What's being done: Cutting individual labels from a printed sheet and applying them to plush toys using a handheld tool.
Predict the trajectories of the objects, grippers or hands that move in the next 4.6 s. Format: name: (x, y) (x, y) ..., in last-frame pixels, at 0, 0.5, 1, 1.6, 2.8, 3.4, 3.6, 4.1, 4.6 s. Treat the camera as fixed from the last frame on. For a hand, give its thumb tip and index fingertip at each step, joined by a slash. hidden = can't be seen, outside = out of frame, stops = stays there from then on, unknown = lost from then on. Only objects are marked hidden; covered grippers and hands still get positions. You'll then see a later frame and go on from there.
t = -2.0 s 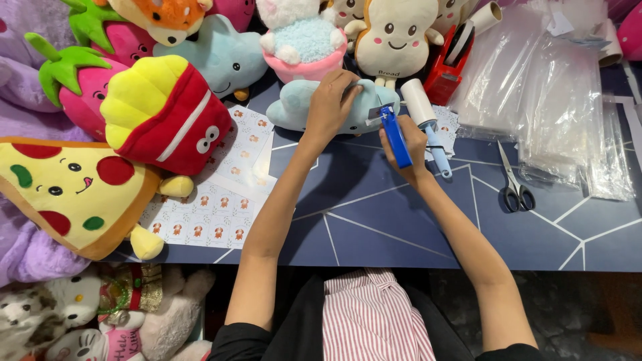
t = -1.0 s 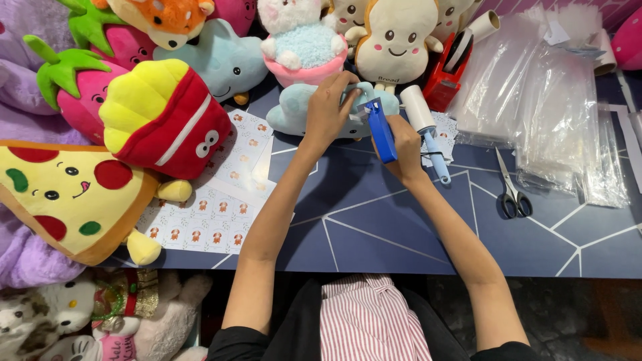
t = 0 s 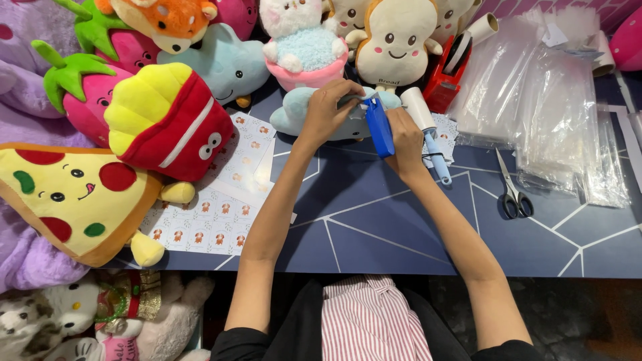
left hand: (360, 99)/(363, 98) (356, 100)/(367, 90) (357, 97)/(367, 93) (355, 91)/(366, 87) (355, 94)/(365, 91) (353, 99)/(366, 93) (353, 98)/(367, 92) (353, 94)/(365, 86) (350, 82)/(360, 71)

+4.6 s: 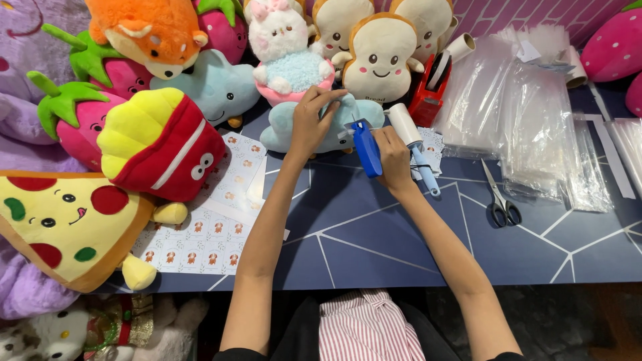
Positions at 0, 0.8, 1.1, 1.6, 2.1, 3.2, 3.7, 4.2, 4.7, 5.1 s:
blue tagging gun: (366, 148) (406, 153) (412, 157) (405, 165) (412, 162) (425, 163) (427, 165) (416, 162) (407, 164) (408, 164)
small printed paper label: (354, 125) (385, 133) (384, 137) (368, 148) (354, 133) hidden (349, 176) hidden hidden hidden
left hand: (337, 101)/(346, 91) (365, 118)/(368, 109) (381, 144)/(380, 136) (366, 141)/(362, 145) (354, 121)/(355, 117) (358, 163)/(358, 162) (353, 163)/(355, 159) (374, 147)/(378, 145) stops
right hand: (366, 140)/(371, 140) (384, 151)/(385, 157) (381, 155)/(391, 148) (377, 164)/(374, 179) (390, 162)/(385, 168) (412, 168)/(401, 172) (410, 170)/(401, 172) (404, 170)/(392, 173) (396, 169)/(384, 177) (394, 171)/(383, 177)

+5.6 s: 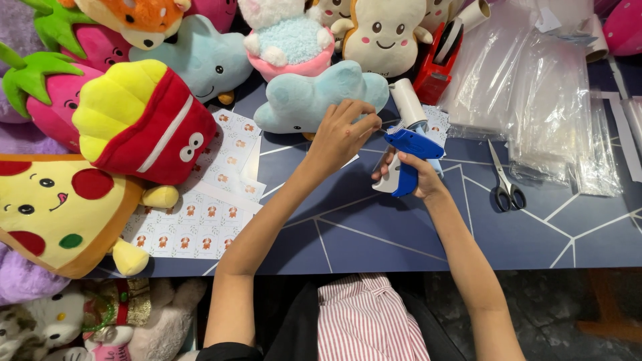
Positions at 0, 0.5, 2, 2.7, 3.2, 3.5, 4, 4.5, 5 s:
blue tagging gun: (412, 147) (414, 144) (436, 137) (435, 138) (419, 152) (410, 155) (411, 156) (417, 155) (406, 156)
small printed paper label: (352, 158) (352, 158) (352, 158) (347, 165) (363, 127) (374, 132) (381, 130) (396, 133) (391, 135)
left hand: (372, 125)/(374, 127) (371, 128)/(373, 129) (355, 140)/(360, 132) (343, 160)/(356, 142) (364, 114)/(359, 113) (373, 122)/(369, 120) (378, 129)/(377, 127) (374, 130)/(379, 120) (346, 86)/(337, 73)
right hand: (399, 153)/(387, 161) (401, 148)/(389, 155) (430, 133)/(415, 140) (427, 134)/(412, 141) (393, 149)/(387, 155) (385, 152)/(381, 160) (384, 154)/(384, 157) (388, 149)/(383, 157) (385, 144)/(386, 151)

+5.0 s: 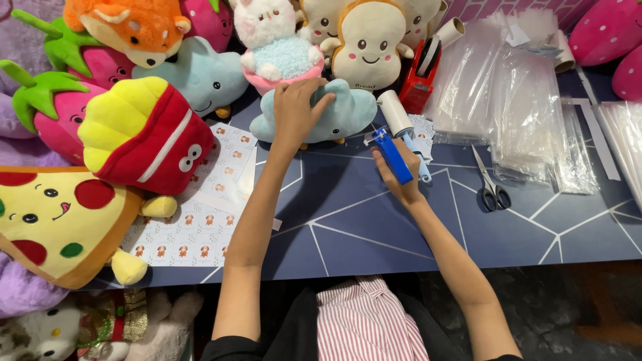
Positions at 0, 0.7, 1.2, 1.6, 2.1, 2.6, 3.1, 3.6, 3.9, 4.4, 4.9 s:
blue tagging gun: (392, 156) (354, 134) (352, 131) (349, 126) stops
small printed paper label: (376, 134) (350, 107) (350, 103) (347, 98) (349, 97) (349, 95) stops
left hand: (334, 95)/(326, 83) (331, 98)/(330, 89) (332, 97)/(331, 93) (329, 101)/(332, 98) (327, 102)/(337, 92) (330, 96)/(338, 93) (329, 94)/(336, 95) (328, 96)/(334, 94) (329, 98)/(330, 95) stops
right hand: (373, 146)/(374, 153) (352, 125)/(358, 123) (355, 121)/(359, 123) (352, 113)/(357, 121) (348, 112)/(357, 120) (349, 109)/(355, 119) (351, 108)/(355, 119) (348, 109)/(353, 114) (351, 105)/(354, 117) (349, 106)/(353, 115) (348, 108)/(358, 123)

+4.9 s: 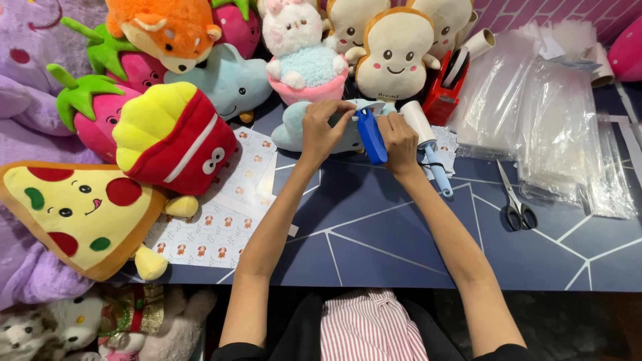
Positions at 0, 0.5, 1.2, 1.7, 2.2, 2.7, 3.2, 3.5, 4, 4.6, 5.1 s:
blue tagging gun: (371, 136) (371, 138) (372, 135) (374, 132) (376, 130) (371, 134) (372, 140) (373, 143) (374, 142) (380, 137) (392, 141)
small printed paper label: (370, 106) (369, 111) (370, 112) (380, 112) (383, 112) (377, 112) (376, 117) (377, 119) (378, 117) (379, 115) (373, 111)
left hand: (353, 110)/(355, 108) (350, 116)/(356, 113) (350, 114)/(356, 107) (353, 107)/(354, 101) (356, 106)/(356, 101) (354, 108)/(357, 103) (352, 116)/(351, 104) (353, 118)/(357, 106) (355, 115)/(360, 109) (356, 110)/(356, 104) (350, 101)/(349, 95)
right hand: (373, 121)/(382, 136) (371, 124)/(382, 138) (375, 124)/(377, 129) (380, 128)/(380, 126) (373, 132)/(380, 126) (375, 130)/(380, 130) (378, 125)/(379, 135) (378, 129)/(380, 137) (379, 129)/(379, 135) (370, 136)/(381, 131) (378, 144)/(392, 132)

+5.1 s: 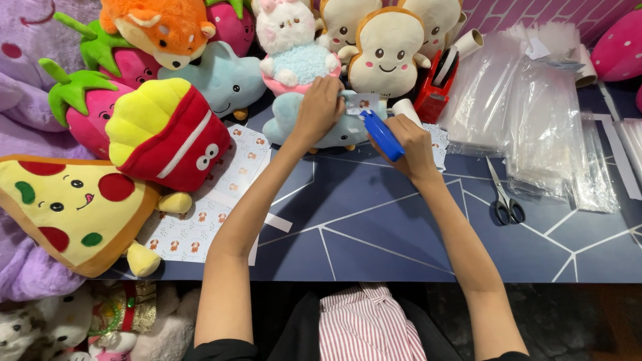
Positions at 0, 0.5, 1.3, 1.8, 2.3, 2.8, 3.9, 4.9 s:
blue tagging gun: (382, 135) (408, 153) (409, 159) (413, 159) (413, 159) (413, 156) (422, 158) (484, 187)
small printed paper label: (362, 103) (360, 118) (360, 118) (360, 118) (355, 121) (353, 115) (355, 105) (355, 105)
left hand: (341, 97)/(340, 91) (340, 99)/(342, 91) (349, 109)/(348, 98) (347, 107)/(351, 100) (345, 105)/(347, 98) (343, 96)/(342, 92) (341, 93)/(337, 85) (361, 188)/(361, 175)
right hand: (368, 139)/(382, 127) (393, 149)/(403, 150) (392, 155)/(403, 155) (397, 154)/(407, 154) (396, 155)/(407, 155) (399, 154)/(408, 158) (408, 153)/(410, 149) (485, 168)/(495, 169)

